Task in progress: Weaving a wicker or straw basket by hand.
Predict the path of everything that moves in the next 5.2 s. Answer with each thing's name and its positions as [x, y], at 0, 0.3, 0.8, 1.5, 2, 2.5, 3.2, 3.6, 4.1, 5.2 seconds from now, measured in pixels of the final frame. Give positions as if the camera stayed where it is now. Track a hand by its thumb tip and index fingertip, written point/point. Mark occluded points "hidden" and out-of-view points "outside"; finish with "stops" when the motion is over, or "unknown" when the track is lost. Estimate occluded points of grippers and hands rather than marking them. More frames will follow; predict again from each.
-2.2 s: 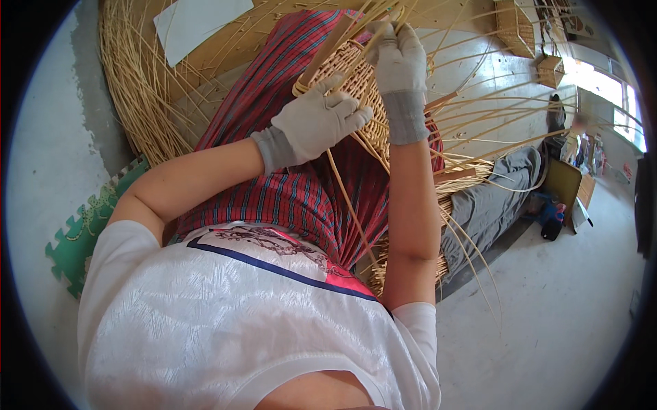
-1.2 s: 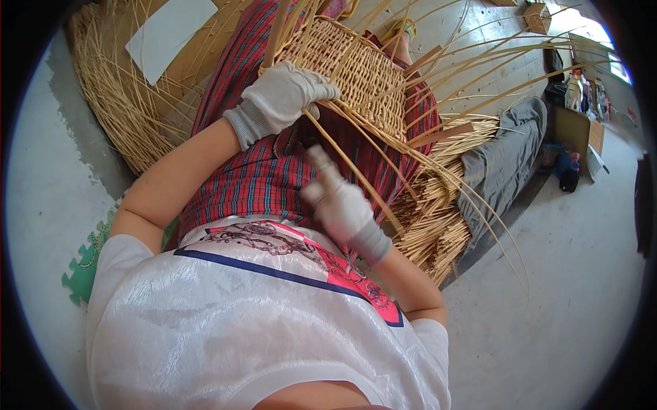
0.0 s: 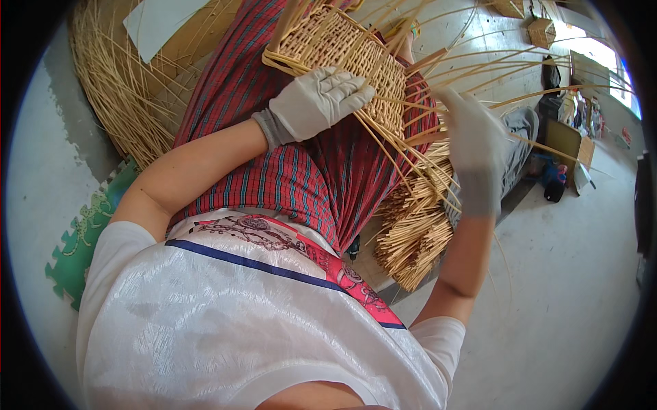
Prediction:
partly woven wicker basket: [341, 64] [348, 68] [355, 67] [348, 63] [344, 60] [347, 59] [354, 64] [361, 64] [347, 61] [353, 47]
left hand: [343, 103]/[371, 90] [337, 105]/[356, 97] [337, 97]/[351, 93] [339, 99]/[349, 95] [341, 105]/[358, 100] [354, 117]/[375, 109] [359, 111]/[367, 105] [373, 133]/[402, 124] [372, 130]/[387, 121] [407, 92]/[417, 78]
right hand: [433, 122]/[424, 104] [373, 162]/[363, 151] [451, 187]/[469, 187] [486, 173]/[527, 199] [415, 62]/[413, 54] [424, 160]/[425, 155] [464, 161]/[503, 186] [469, 26]/[464, 14] [449, 101]/[436, 107] [414, 100]/[432, 95]

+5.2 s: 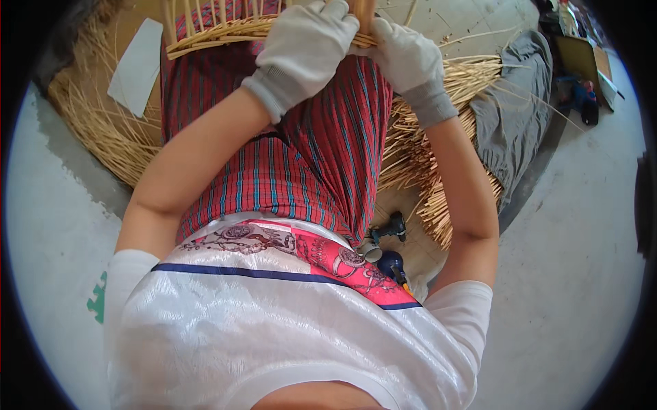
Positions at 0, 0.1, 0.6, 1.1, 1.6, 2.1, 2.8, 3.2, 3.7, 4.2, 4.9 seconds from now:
partly woven wicker basket: [267, 23] [264, 23] [270, 28] [279, 27] [261, 39] [306, 59] [267, 46] [278, 52] [291, 59] [285, 53] [285, 51]
left hand: [343, 35]/[348, 17] [340, 39]/[342, 25] [380, 34]/[356, 25] [357, 56]/[361, 32] [295, 44]/[286, 16] [248, 83]/[255, 63] [240, 61]/[236, 53] [251, 63]/[245, 53] [259, 70]/[249, 53] [260, 56]/[243, 59] [260, 57]/[237, 51]
right hand: [363, 41]/[378, 27] [363, 47]/[379, 38] [367, 61]/[376, 53] [367, 40]/outside [360, 52]/[405, 18] [368, 103]/[379, 99] [282, 31]/outside [270, 6]/outside [250, 35]/[242, 2] [284, 95]/[285, 62] outside

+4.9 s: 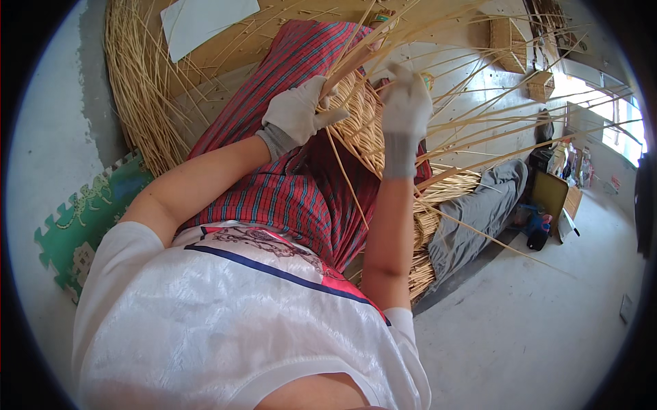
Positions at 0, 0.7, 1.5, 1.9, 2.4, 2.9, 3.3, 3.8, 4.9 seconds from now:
partly woven wicker basket: [364, 123] [359, 117] [366, 128] [359, 122] [359, 121] [366, 126] [373, 137] [364, 121] [362, 122]
left hand: [345, 113]/[327, 91] [337, 133]/[354, 126] [330, 127]/[352, 126] [345, 146]/[374, 141] [353, 144]/[380, 135] [340, 139]/[369, 138] [339, 128]/[363, 124] [329, 122]/[354, 116] [330, 124]/[354, 117]
right hand: [395, 74]/[389, 67] [382, 45]/[378, 48] [457, 129]/[472, 127] [403, 53]/[400, 49] [394, 179]/[408, 163] [371, 189]/[357, 180] [371, 165]/[361, 158] [379, 223]/[372, 211] [396, 286]/[393, 289]

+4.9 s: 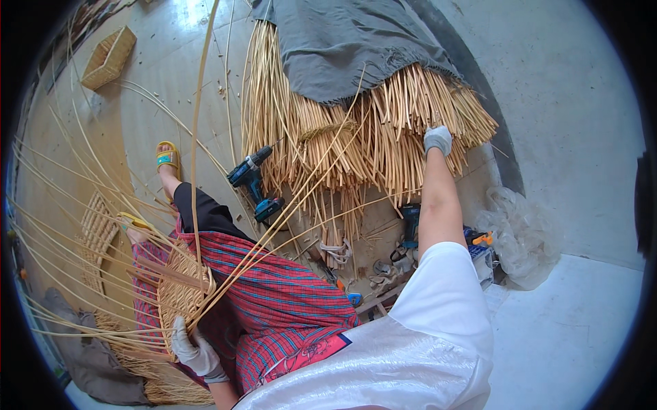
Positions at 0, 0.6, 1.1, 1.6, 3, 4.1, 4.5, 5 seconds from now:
partly woven wicker basket: [183, 297] [181, 294] [184, 290] [182, 290] [174, 319] [173, 326] [177, 319] [180, 309]
single long wicker strand: hidden hidden hidden [358, 211] [208, 302] hidden hidden hidden
left hand: [192, 330]/[178, 319] [187, 329]/[173, 318] [187, 327]/[173, 316] [189, 324]/[172, 316] [211, 342]/[204, 343] [208, 317]/[180, 307] [187, 308]/[163, 300] [199, 306]/[194, 290]
right hand: [429, 127]/[434, 130] [458, 137]/[460, 138] [433, 117]/[436, 122] [358, 210]/[351, 207] [213, 293]/[209, 287] [120, 318]/[116, 306] [166, 260]/[143, 255] [223, 276]/[232, 281]

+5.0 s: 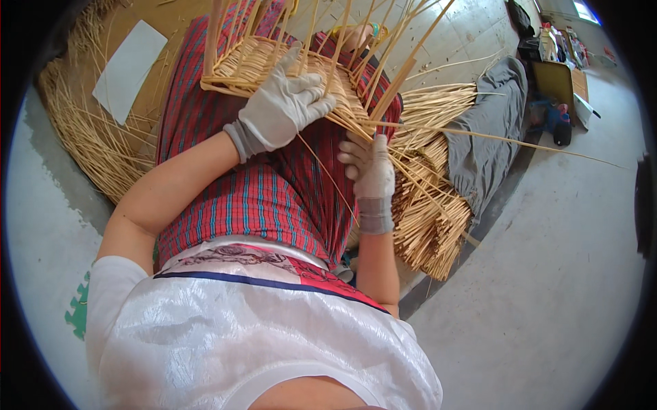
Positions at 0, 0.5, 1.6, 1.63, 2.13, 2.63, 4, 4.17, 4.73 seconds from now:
partly woven wicker basket: [287, 82] [291, 76] [284, 74] [283, 73] [291, 74] [288, 78] [297, 57] [286, 81] [303, 66]
left hand: [309, 110]/[329, 103] [314, 117]/[329, 97] [337, 120]/[350, 110] [337, 118]/[348, 108] [335, 113]/[352, 91] [339, 124]/[344, 113] [344, 93]/[337, 74] [292, 135]/[281, 110] [226, 94]/[228, 77]
right hand: [375, 142]/[347, 142] [373, 155]/[367, 151] [387, 54]/[388, 59] [387, 81]/[382, 87] [377, 52]/[424, 17] [354, 132]/[370, 124] [346, 106]/[411, 57] [344, 93]/[379, 61] [325, 122]/[335, 105]

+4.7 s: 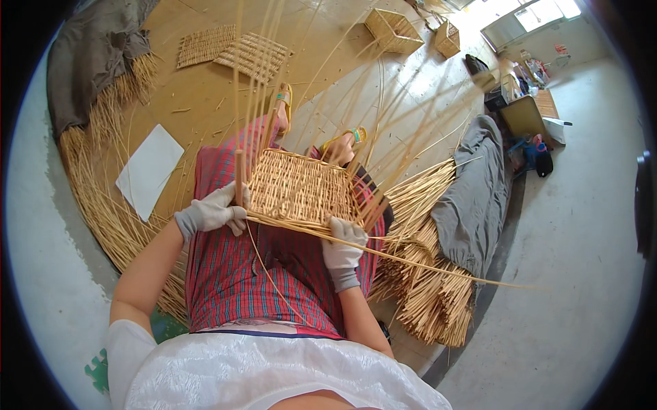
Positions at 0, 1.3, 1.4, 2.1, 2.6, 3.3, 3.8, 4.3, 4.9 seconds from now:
partly woven wicker basket: [303, 190] [292, 196] [293, 196] [285, 197] [286, 193] [298, 193] [297, 190] [294, 192] [287, 198]
left hand: [246, 215]/[247, 201] [254, 204]/[257, 197] [254, 204]/[257, 197] [260, 201]/[257, 197] [261, 200]/[254, 195] stops
right hand: [325, 232]/[331, 217] [352, 236]/[340, 235] [333, 236]/[322, 237] [255, 147]/[235, 98] [267, 151]/[299, 89] [271, 136]/[269, 89] [272, 129]/[286, 88] [328, 210]/[337, 196] [255, 152]/[265, 152]

